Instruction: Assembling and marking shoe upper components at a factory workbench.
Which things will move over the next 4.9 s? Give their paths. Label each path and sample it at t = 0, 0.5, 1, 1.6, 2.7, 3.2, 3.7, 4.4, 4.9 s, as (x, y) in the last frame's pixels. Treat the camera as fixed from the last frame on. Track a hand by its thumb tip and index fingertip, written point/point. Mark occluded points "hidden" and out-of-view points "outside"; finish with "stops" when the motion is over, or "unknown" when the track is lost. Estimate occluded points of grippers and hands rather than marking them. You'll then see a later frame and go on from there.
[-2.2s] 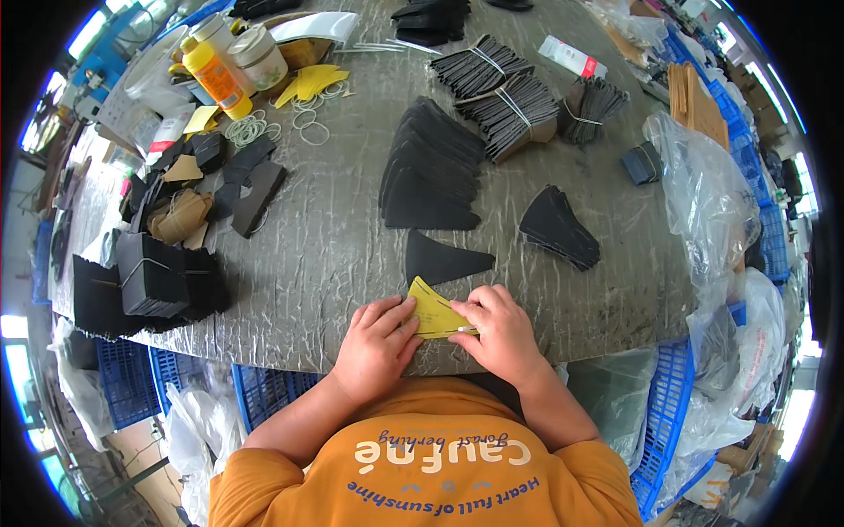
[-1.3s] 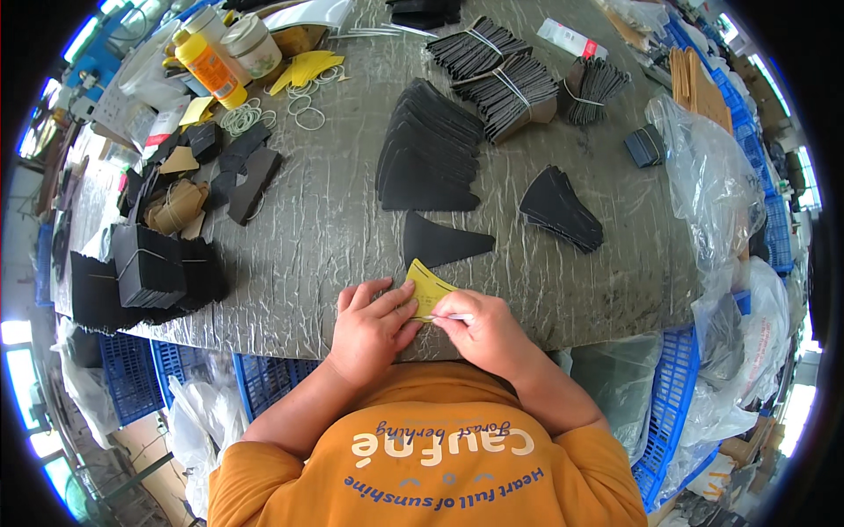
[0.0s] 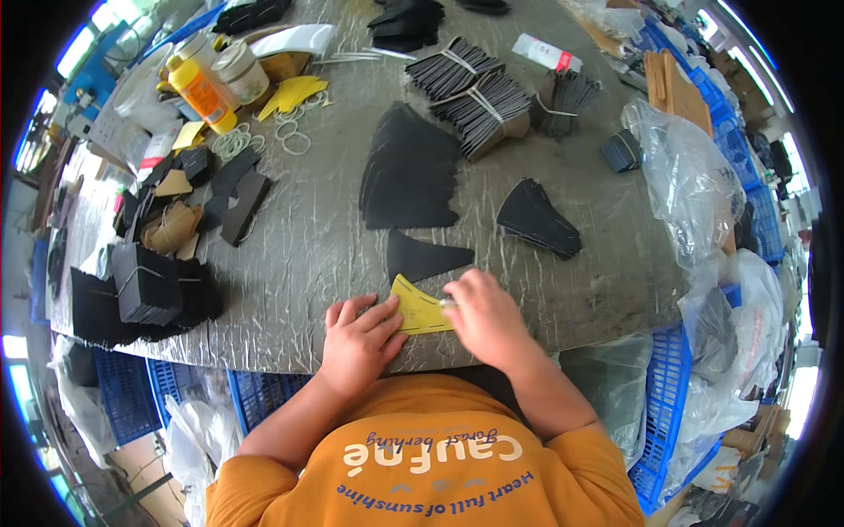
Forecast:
yellow pattern template: (418, 310) (538, 208) (424, 306) (423, 307) (423, 304) (421, 305) (423, 304) (440, 278) (414, 307)
white marking pen: (447, 303) (453, 307) (459, 311) (458, 321) (463, 321) (436, 278) (449, 300) (489, 275) (445, 325)
black shoe upper piece: (422, 257) (431, 276) hidden hidden hidden hidden hidden (532, 212) (532, 212)
left hand: (395, 341)/(397, 321) (408, 334)/(415, 302) (402, 339)/(405, 312) (398, 339)/(403, 312) (397, 337)/(402, 311) (398, 337)/(402, 311) (396, 339)/(401, 310) (403, 363)/(406, 334) (391, 338)/(393, 313)
right hand: (450, 311)/(452, 296) (562, 223)/(568, 223) (450, 314)/(449, 298) (444, 332)/(446, 304) (445, 324)/(453, 323) (423, 281)/(427, 280) (450, 305)/(455, 293) (473, 282)/(474, 276) (438, 335)/(436, 307)

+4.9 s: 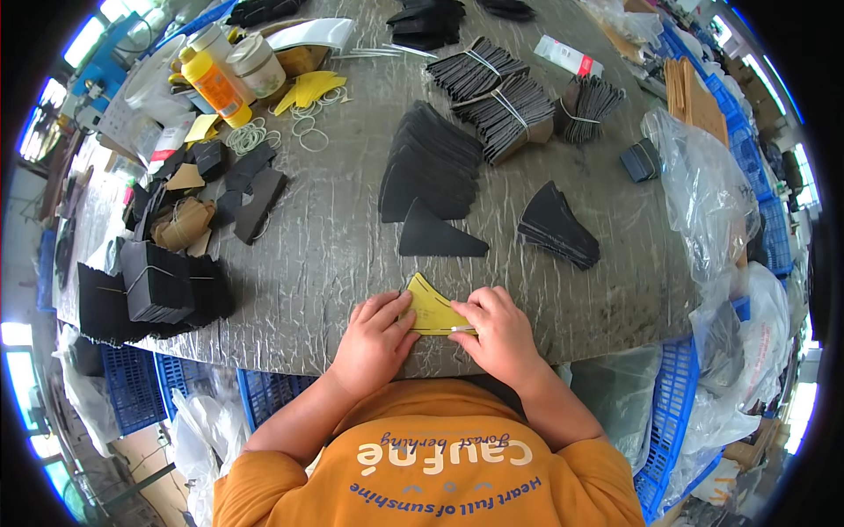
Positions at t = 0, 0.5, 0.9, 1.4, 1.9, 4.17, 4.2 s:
white marking pen: (463, 329) (470, 314) (445, 328) (507, 318) (459, 292) (507, 307) (498, 314)
right hand: (455, 338)/(455, 311) (458, 326)/(459, 306) (429, 331)/(436, 328) (489, 323)/(496, 321) (446, 293)/(451, 293) (472, 314)/(479, 311) (471, 314)/(479, 315)

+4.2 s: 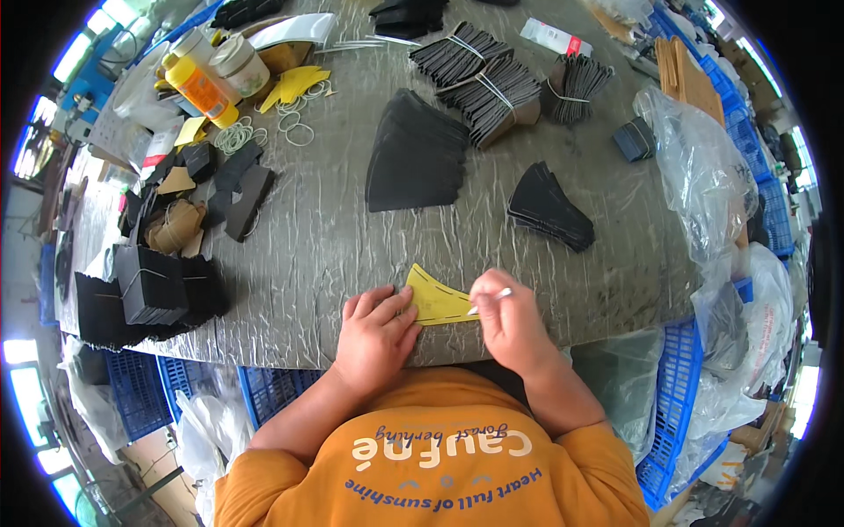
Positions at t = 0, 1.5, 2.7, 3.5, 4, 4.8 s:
white marking pen: (492, 300) (474, 266) (509, 300) (476, 317) (487, 285) (516, 289)
right hand: (464, 302)/(473, 302) (456, 269)/(456, 266) (486, 314)/(491, 300) (462, 319)/(467, 316) (475, 286)/(478, 281) (507, 289)/(508, 287)

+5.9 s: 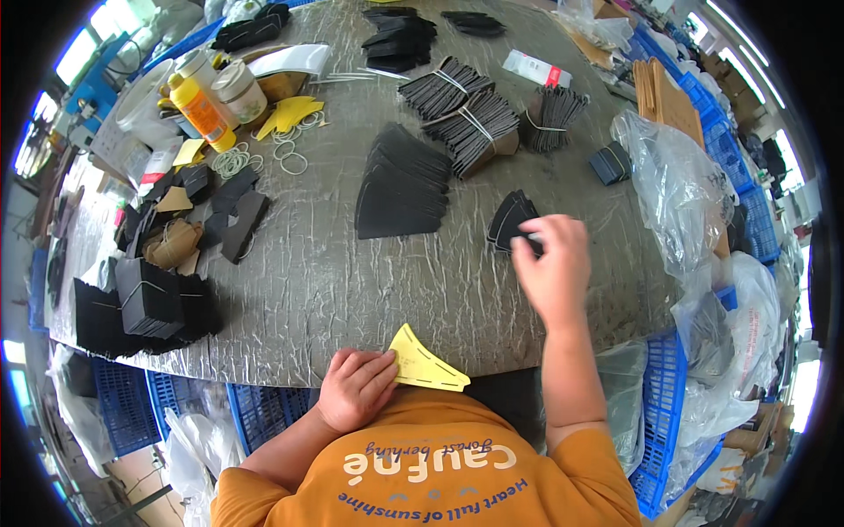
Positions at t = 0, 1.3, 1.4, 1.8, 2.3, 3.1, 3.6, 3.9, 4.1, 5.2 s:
yellow pattern template: (421, 364) (407, 310) (410, 311) (409, 311) (400, 301) hidden hidden (412, 309) (411, 309) (533, 221)
white marking pen: hidden (445, 333) (446, 333) (445, 332) (418, 324) (432, 292) (467, 305) (462, 302) (440, 298) hidden
black shoe upper piece: (517, 220) (531, 231) (531, 231) (531, 231) (531, 231) (531, 231) (531, 231) (531, 231) (531, 231) hidden
fanned stack of black shoe pieces: (402, 184) (402, 184) (402, 184) (402, 184) (402, 184) (402, 184) (402, 184) (402, 184) (402, 184) (421, 183)
left hand: (385, 384)/(392, 370) (382, 338)/(388, 320) (383, 339)/(390, 323) (382, 340)/(390, 322) (383, 338)/(390, 310) unknown
right hand: (517, 244)/(527, 229) (441, 339)/(438, 314) (442, 340)/(438, 315) (443, 338)/(440, 316) (409, 325)/(414, 321) (424, 294)/(428, 290) (452, 307)/(456, 305) (450, 304)/(453, 303) (432, 301)/(433, 301) (559, 241)/(565, 237)

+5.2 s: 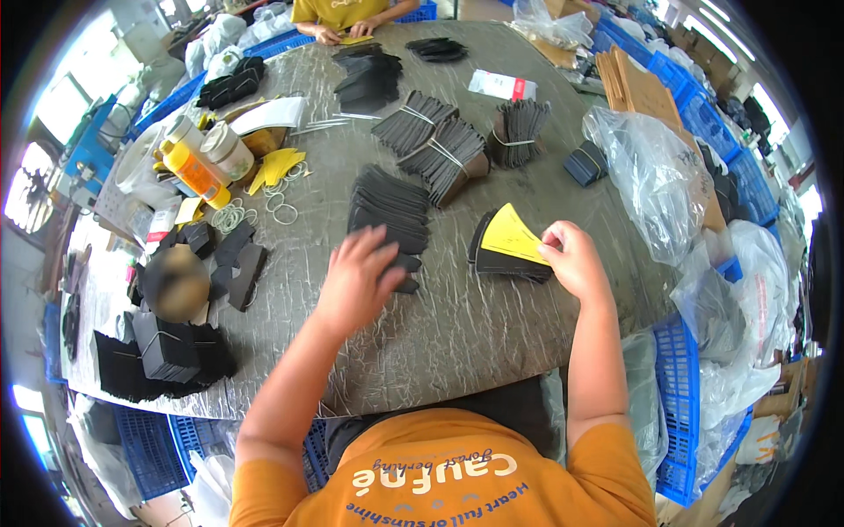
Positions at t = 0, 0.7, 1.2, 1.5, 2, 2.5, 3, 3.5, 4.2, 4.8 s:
yellow pattern template: (510, 236) (403, 344) (400, 386) (400, 384) (399, 379) stops
white marking pen: hidden (453, 334) (428, 376) (431, 390) (431, 387) (431, 386) (431, 386) (431, 386) (436, 377) (482, 333)
fanned stack of black shoe pieces: (390, 221) (385, 262) stops
left hand: (394, 278)/(390, 250) (343, 313)/(335, 289) (390, 422)/(378, 394) (392, 416)/(381, 391) (391, 414)/(384, 391) (389, 413)/(382, 389) (389, 413)/(380, 389) (386, 413)/(377, 390) (392, 406)/(382, 383) (379, 409)/(376, 387)
right hand: (539, 250)/(544, 245) (435, 346)/(435, 338) (425, 381)/(424, 369) (427, 398)/(420, 373) stops

